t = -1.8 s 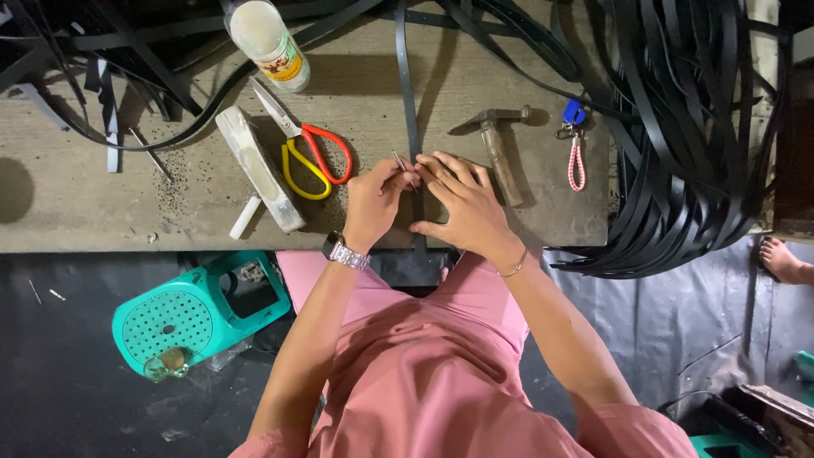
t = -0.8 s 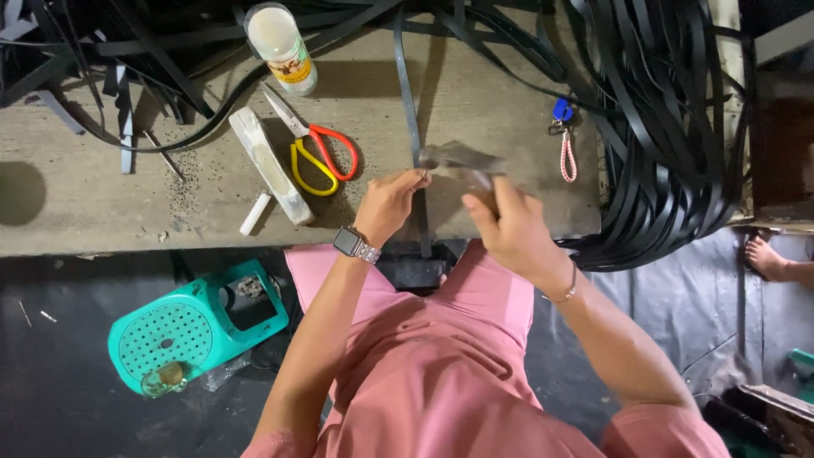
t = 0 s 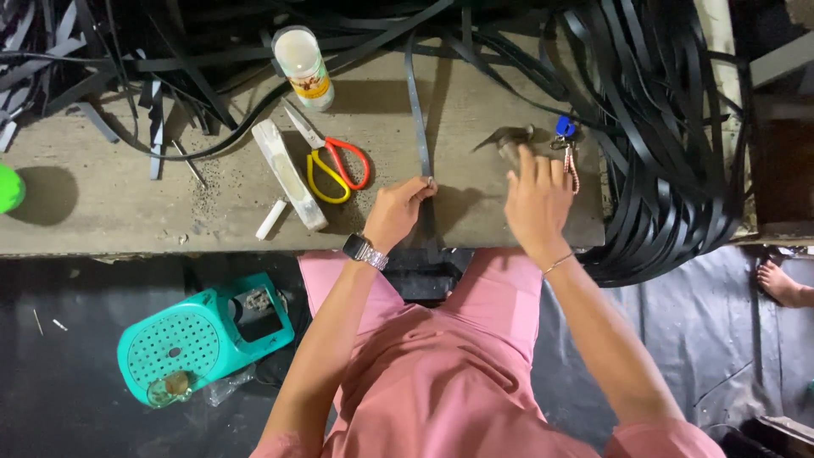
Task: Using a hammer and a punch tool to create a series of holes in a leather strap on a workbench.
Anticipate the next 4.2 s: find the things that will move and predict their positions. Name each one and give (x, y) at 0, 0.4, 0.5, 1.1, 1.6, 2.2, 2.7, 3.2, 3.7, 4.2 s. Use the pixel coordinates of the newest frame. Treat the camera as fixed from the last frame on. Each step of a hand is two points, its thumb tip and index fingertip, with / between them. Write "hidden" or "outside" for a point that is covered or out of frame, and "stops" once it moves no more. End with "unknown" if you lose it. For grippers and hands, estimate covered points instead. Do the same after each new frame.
wooden-handled hammer: (520, 163) (518, 165) (518, 165) (518, 165) (518, 165) (518, 165) (466, 191) (486, 173) (517, 158) (517, 158)
thin metal hole punch: (430, 183) (420, 183) (391, 165) (410, 175) (412, 176) (419, 180) (423, 185) (425, 180) (420, 179) (410, 176)
left hand: (422, 189)/(432, 191) (413, 175)/(417, 182) (399, 167)/(406, 175) (410, 173)/(416, 178) (412, 174)/(420, 181) (414, 182)/(425, 187) (414, 186)/(425, 189) (418, 187)/(426, 191) (418, 184)/(423, 189) (411, 174)/(416, 179)
right hand: (508, 172)/(518, 150) (420, 214)/(426, 174) (421, 214)/(426, 173) (420, 219)/(427, 181) (419, 220)/(428, 181) (483, 179)/(501, 154) (457, 199)/(475, 200) (475, 185)/(492, 181) (425, 206)/(424, 172) (423, 222)/(430, 187)

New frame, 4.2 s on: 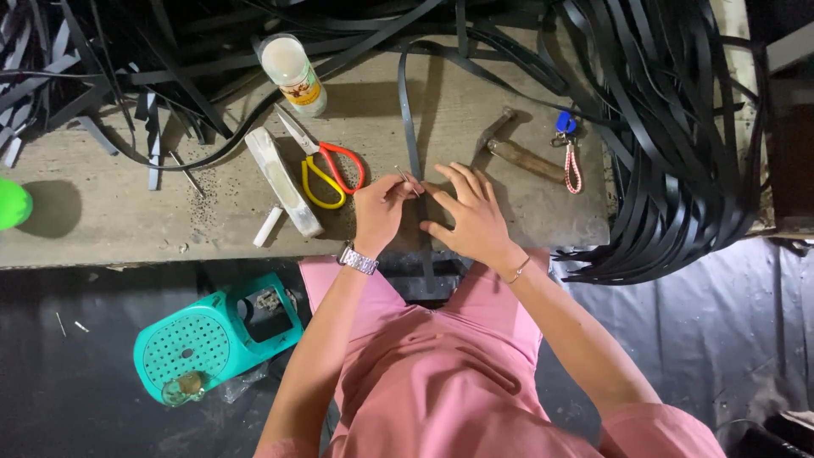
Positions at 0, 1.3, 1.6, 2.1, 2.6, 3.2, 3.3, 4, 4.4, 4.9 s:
wooden-handled hammer: (516, 155) (468, 189) (483, 186) (514, 157) (514, 153) (514, 153) (514, 153) (513, 153) (463, 183) (503, 157)
thin metal hole punch: (407, 181) (423, 188) (424, 189) (421, 184) (388, 171) (408, 178) (408, 178) (419, 181) stops
left hand: (408, 179)/(413, 183) (415, 192)/(423, 199) (418, 193)/(425, 200) (419, 192)/(425, 197) (393, 173)/(402, 181) (411, 178)/(417, 185) (411, 177)/(418, 185) (411, 188)/(423, 190) stops
right hand: (422, 227)/(428, 191) (462, 204)/(481, 196) (470, 209)/(486, 202) (503, 170)/(513, 147) (419, 219)/(421, 184) (421, 226)/(427, 189) (420, 226)/(427, 189) (507, 165)/(523, 165) (461, 202)/(487, 206) (495, 172)/(513, 160)

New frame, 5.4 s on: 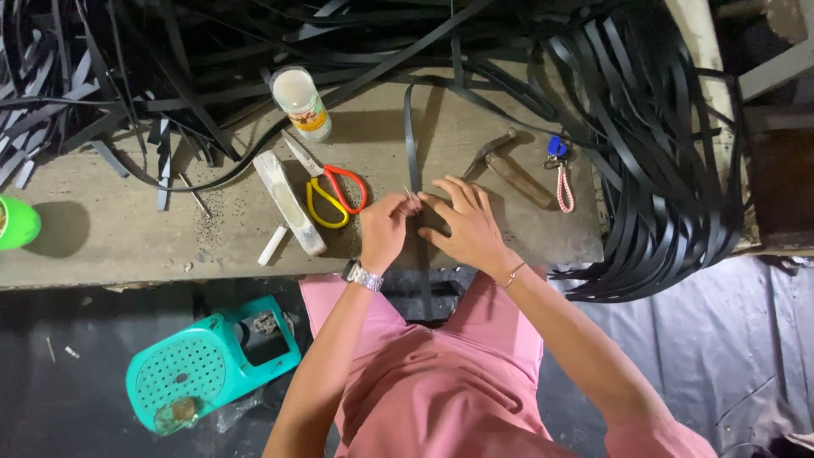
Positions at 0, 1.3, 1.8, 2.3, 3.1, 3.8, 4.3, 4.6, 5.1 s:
wooden-handled hammer: (507, 173) (507, 173) (473, 193) (503, 169) (508, 174) (508, 174) (508, 174) (509, 176) (458, 199)
right hand: (418, 230)/(421, 194) (500, 182)/(516, 170) (476, 212)/(481, 208) (493, 178)/(508, 167) (419, 236)/(422, 204) (420, 239)/(429, 208) (423, 230)/(432, 204) (496, 187)/(513, 170) (451, 212)/(470, 211)

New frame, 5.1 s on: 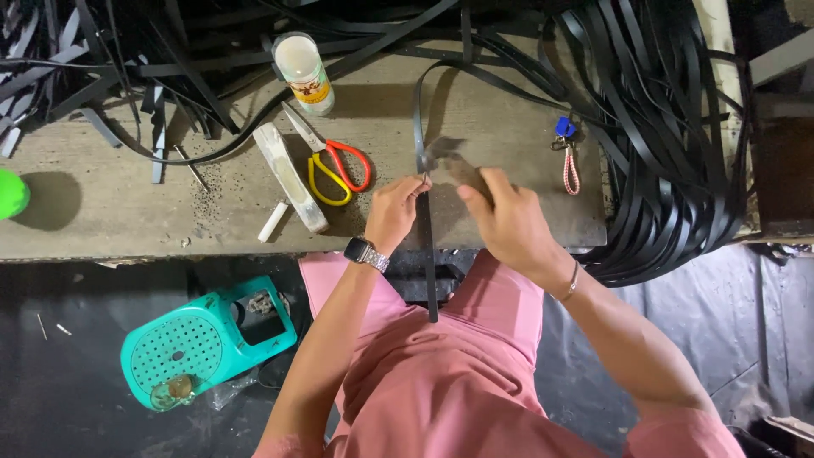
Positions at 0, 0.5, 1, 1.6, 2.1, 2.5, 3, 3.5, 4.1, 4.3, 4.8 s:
wooden-handled hammer: (469, 178) (502, 161) (517, 157) (517, 157) (517, 157) (517, 157) (461, 172) (485, 159) (515, 151) stops
thin metal hole punch: (425, 179) (426, 178) (421, 176) (413, 173) (414, 171) (422, 175) (424, 177) (424, 177) (393, 168) (402, 169) (418, 175)
left hand: (416, 186)/(428, 191) (418, 186)/(428, 189) (412, 179)/(421, 186) (412, 171)/(420, 175) (414, 173)/(422, 178) (414, 182)/(426, 185) (415, 182)/(427, 184) (416, 182)/(426, 184) (396, 170)/(407, 172) (403, 170)/(412, 175) (417, 177)/(425, 183)
right hand: (462, 192)/(480, 191) (492, 171)/(512, 157) (425, 209)/(430, 177) (428, 219)/(434, 188) (429, 221)/(437, 189) (498, 170)/(514, 150) (462, 184)/(471, 177) (481, 166)/(494, 159) (420, 209)/(421, 169) (421, 221)/(425, 180) (422, 224)/(432, 185)

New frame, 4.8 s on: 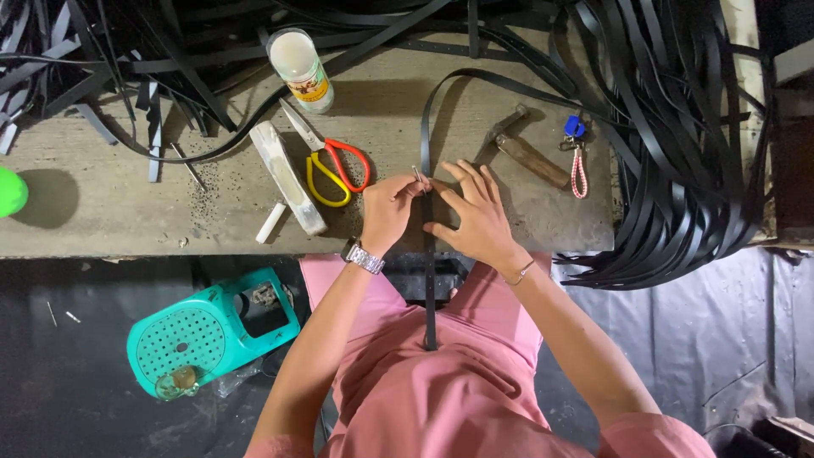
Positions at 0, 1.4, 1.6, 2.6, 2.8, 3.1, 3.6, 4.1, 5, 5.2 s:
wooden-handled hammer: (523, 153) (510, 159) (473, 191) (514, 161) (514, 161) (514, 161) (514, 161) (514, 161) (484, 188) (469, 196)
left hand: (419, 180)/(427, 186) (419, 189)/(430, 190) (420, 190)/(433, 194) (424, 189)/(431, 195) (425, 182)/(429, 190) (404, 172)/(411, 175) (419, 181)/(425, 186) (421, 185)/(427, 191) (420, 189)/(430, 197) (421, 191)/(429, 198)
right hand: (423, 228)/(434, 188) (504, 186)/(523, 190) (475, 214)/(495, 208) (445, 198)/(446, 165) (422, 215)/(431, 185) (421, 226)/(431, 184) (418, 231)/(432, 192) (419, 233)/(432, 191) (488, 208)/(500, 219) (472, 210)/(497, 223)

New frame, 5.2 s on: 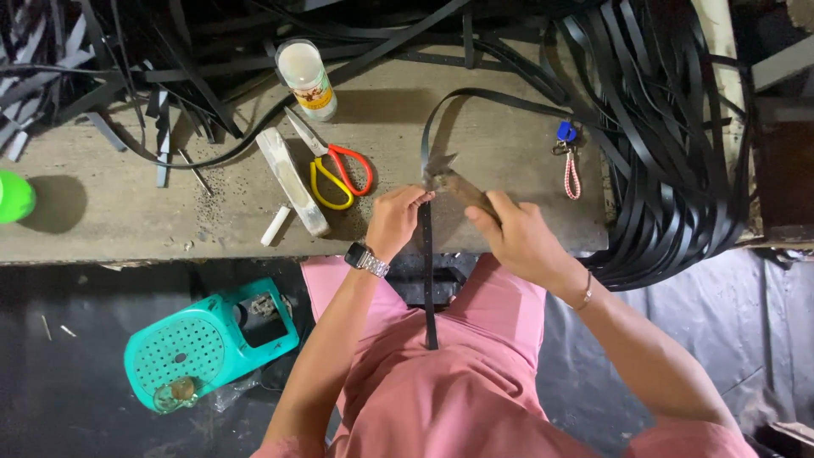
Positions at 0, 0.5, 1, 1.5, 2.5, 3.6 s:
wooden-handled hammer: (468, 195) (503, 166) (505, 170) (505, 170) (500, 157) (505, 167)
thin metal hole punch: (429, 191) (427, 189) (396, 177) (415, 185) (424, 191) (424, 185)
left hand: (421, 194)/(429, 201) (424, 192)/(429, 198) (402, 176)/(411, 182) (417, 185)/(425, 190) (415, 197)/(426, 198) (420, 194)/(427, 192)
right hand: (471, 208)/(495, 222) (486, 179)/(495, 164) (421, 226)/(428, 191) (421, 234)/(431, 195) (497, 174)/(509, 174) (429, 211)/(453, 170)

